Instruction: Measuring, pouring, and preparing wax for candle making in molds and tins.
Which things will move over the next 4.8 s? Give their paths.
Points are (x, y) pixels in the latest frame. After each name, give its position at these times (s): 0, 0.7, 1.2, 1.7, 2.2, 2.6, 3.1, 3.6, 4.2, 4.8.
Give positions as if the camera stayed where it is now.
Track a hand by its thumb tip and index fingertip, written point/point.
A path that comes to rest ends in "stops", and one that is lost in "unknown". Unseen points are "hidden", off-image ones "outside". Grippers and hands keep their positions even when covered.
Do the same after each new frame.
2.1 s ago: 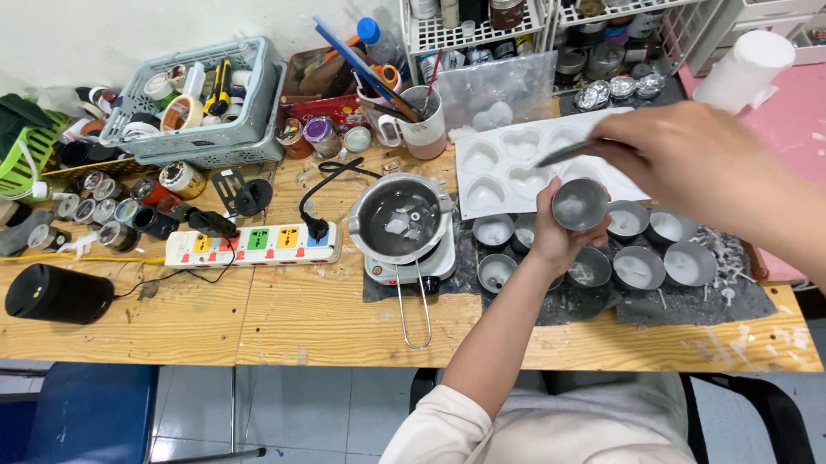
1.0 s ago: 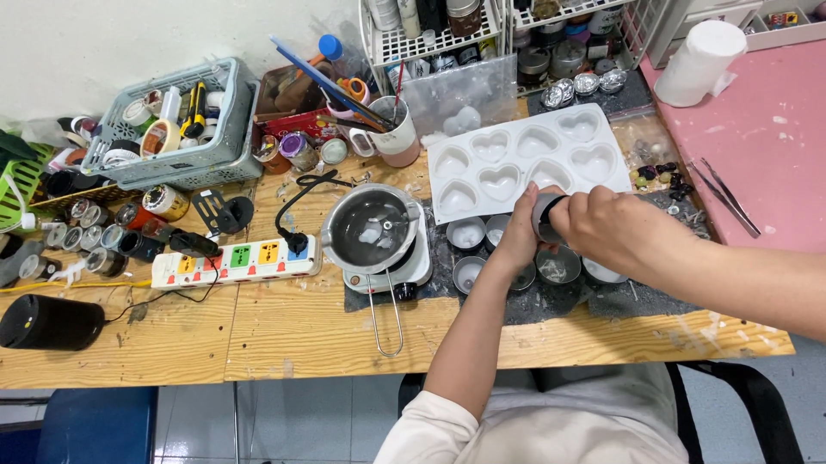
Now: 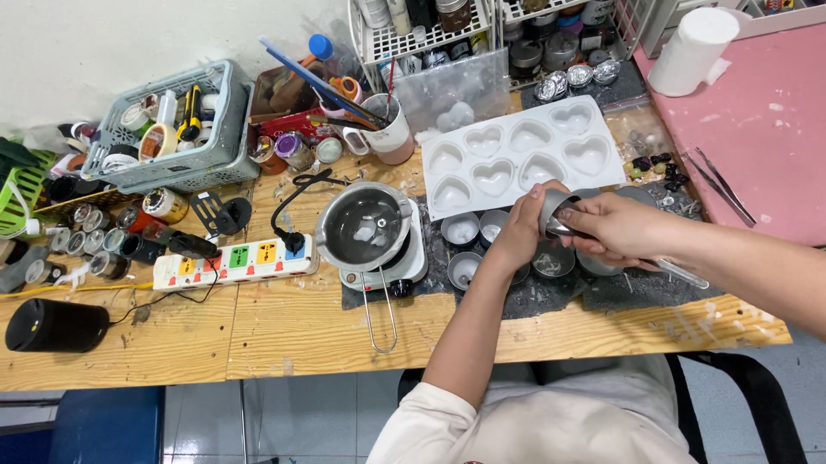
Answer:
metal spoon: (619, 249) (445, 193) (410, 188) (574, 187) (580, 176) (563, 207) (571, 217) (635, 269) (611, 250) (403, 198)
small round metal tin: (556, 213) (536, 212) (523, 211) (542, 210) (546, 201) (543, 207) (553, 218) (562, 222) (544, 203) (533, 176)
left hand: (538, 181)/(572, 208) (523, 188)/(539, 200) (504, 178)/(542, 196) (514, 175)/(562, 183) (510, 176)/(554, 188) (513, 183)/(557, 191) (527, 191)/(566, 206) (541, 193)/(577, 210) (506, 187)/(548, 185) (512, 188)/(520, 179)
right hand: (558, 214)/(572, 245) (423, 189)/(448, 208) (399, 197)/(417, 183) (573, 185)/(569, 159) (583, 192)/(581, 168) (588, 218)/(580, 199) (594, 230)/(581, 219) (569, 231)/(582, 241) (561, 216)/(560, 237) (392, 211)/(406, 194)

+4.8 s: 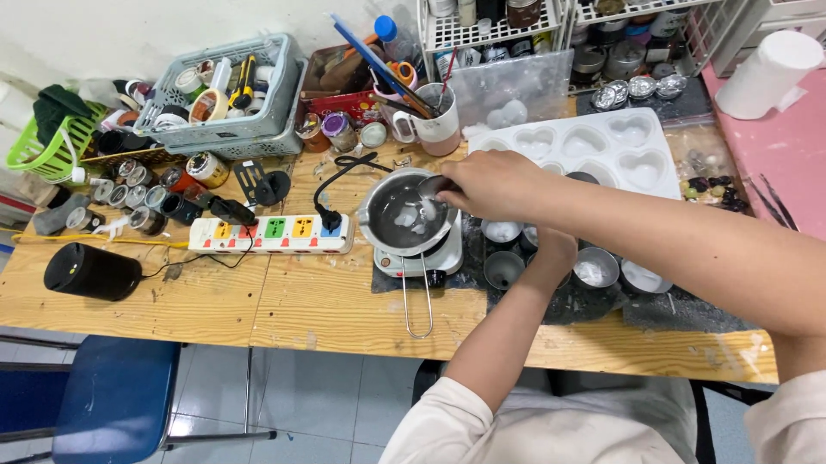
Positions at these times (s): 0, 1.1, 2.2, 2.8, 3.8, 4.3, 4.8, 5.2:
metal spoon: (454, 188) (611, 215) (672, 279) (645, 256) (503, 156) (677, 192) (630, 220) (622, 229)
small round metal tin: (581, 184) (591, 216) (606, 225) (569, 197) (589, 216) (609, 202) (596, 231) (589, 226)
left hand: (557, 194)/(566, 186) (569, 179)/(609, 208) (597, 193)/(623, 221) (537, 183)/(576, 187) (595, 204)/(599, 194) (573, 170)/(629, 179) (584, 225)/(575, 212) (573, 243)/(566, 221)
right hand: (442, 200)/(457, 185) (650, 230)/(632, 203) (611, 233)/(618, 253) (589, 213)/(595, 249) (478, 186)/(504, 149) (637, 212)/(648, 196) (616, 231)/(619, 216) (614, 238)/(615, 218)

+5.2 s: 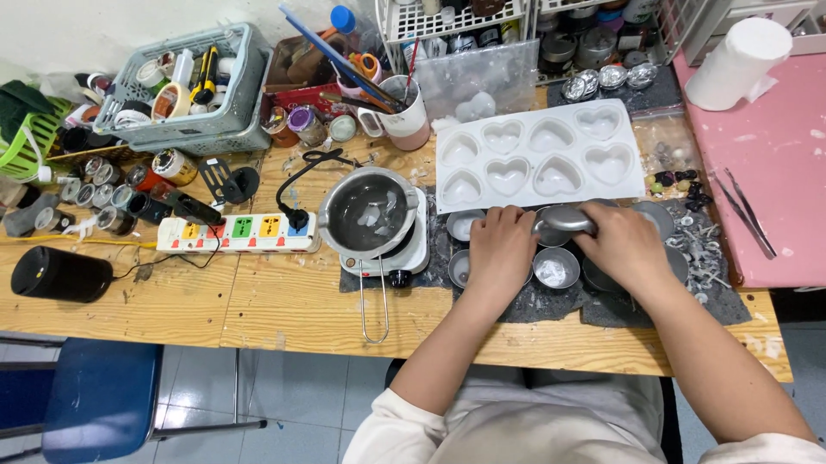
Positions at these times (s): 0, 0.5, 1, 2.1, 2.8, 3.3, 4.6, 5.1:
metal spoon: (587, 224) (698, 181) (694, 181) (671, 188) (674, 188) (693, 185) (713, 230) (683, 234)
left hand: (536, 240)/(529, 217) (539, 208)/(549, 181) (543, 168)/(545, 162) (361, 208)/(362, 201) (459, 219)/(455, 200) (564, 221)/(563, 206) (605, 268)/(598, 235) (604, 297)/(598, 242)
right hand: (578, 234)/(581, 213) (679, 181)/(687, 165) (681, 187)/(683, 167) (659, 193)/(662, 180) (661, 194)/(662, 175) (679, 194)/(685, 165) (693, 227)/(706, 205) (679, 233)/(682, 213)

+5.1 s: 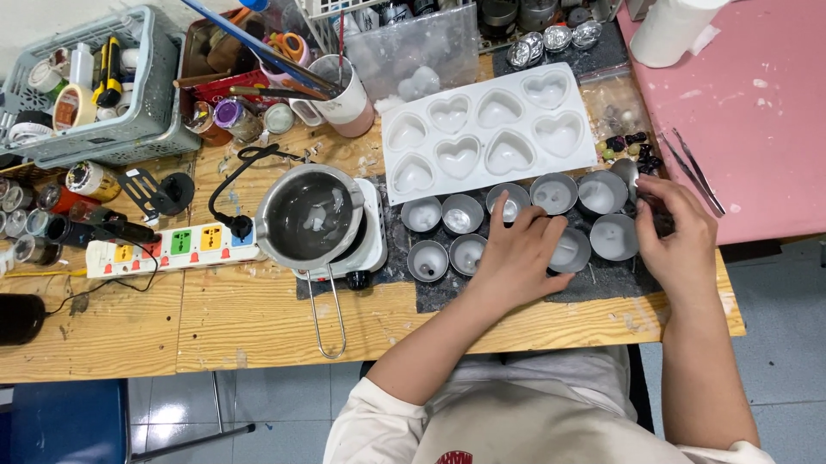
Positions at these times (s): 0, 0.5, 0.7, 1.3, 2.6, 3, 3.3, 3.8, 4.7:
metal spoon: (641, 206) (645, 218) stops
left hand: (570, 277)/(559, 222) (573, 265)/(555, 207) (565, 269)/(560, 212) (455, 291)/(439, 264) (472, 278)/(461, 251) (476, 281)/(465, 250) (475, 282)/(463, 252) (477, 283)/(464, 248) (485, 277)/(479, 265)
right hand: (638, 204)/(640, 183) (639, 219)/(647, 210) (573, 268)/(579, 241) (497, 281)/(492, 265) (481, 279)/(473, 266) (484, 281)/(478, 267) (488, 283)/(478, 268) (500, 270)/(498, 255) (558, 245)/(557, 232)

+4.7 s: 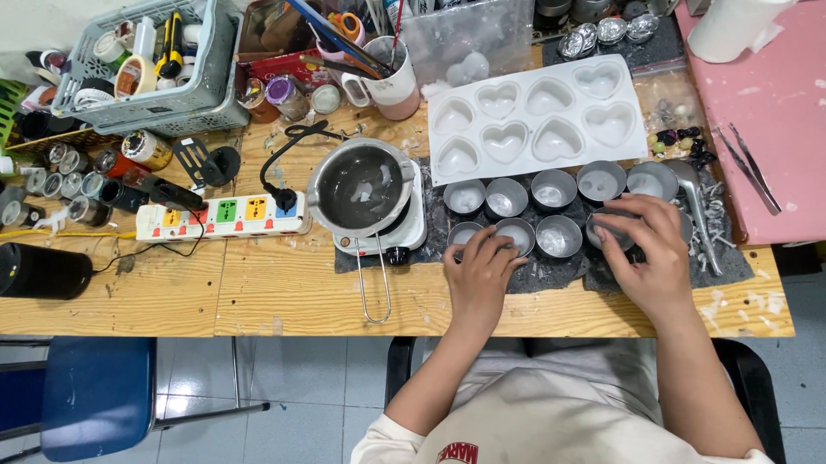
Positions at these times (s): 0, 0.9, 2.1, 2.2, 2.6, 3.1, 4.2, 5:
small round metal tin: (610, 231) (560, 209) (380, 190) stops
left hand: (521, 262)/(516, 250) (598, 297)/(595, 266) (557, 291)/(561, 265) (535, 284)/(535, 262) (491, 269)/(446, 232) (479, 274)/(444, 230) (475, 273)/(466, 235) (478, 268)/(456, 234)
right hand: (600, 231)/(601, 217) (588, 228)/(589, 221) (476, 207)/(464, 182) (517, 220)/(507, 193) (499, 260)/(491, 239) (472, 267)/(470, 255) (476, 263)/(474, 243) (476, 262)/(478, 244)

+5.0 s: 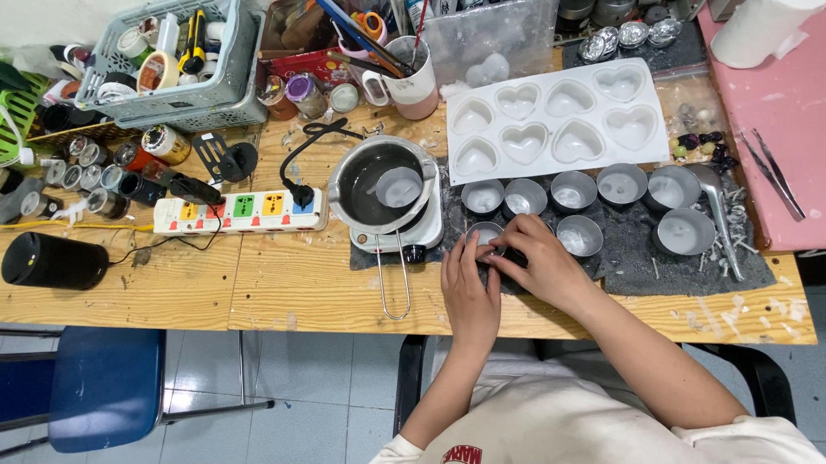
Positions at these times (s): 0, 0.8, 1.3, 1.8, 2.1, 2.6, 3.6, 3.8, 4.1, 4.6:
left hand: (495, 269)/(474, 235) (506, 268)/(492, 244) (505, 262)/(499, 237) (505, 264)/(496, 238) (487, 253)/(488, 237) (493, 246)/(486, 233) (658, 207)/(668, 171) (667, 207)/(681, 169) (709, 180)/(730, 132) (637, 167)/(642, 151)
right hand: (493, 263)/(495, 245) (552, 237)/(557, 216) (715, 167)/(721, 159) (650, 183)/(654, 177) (551, 257)/(546, 249) (533, 252)/(549, 241) (663, 207)/(669, 195) (666, 200)/(677, 189) (712, 165)/(720, 152) (695, 163)/(698, 149)

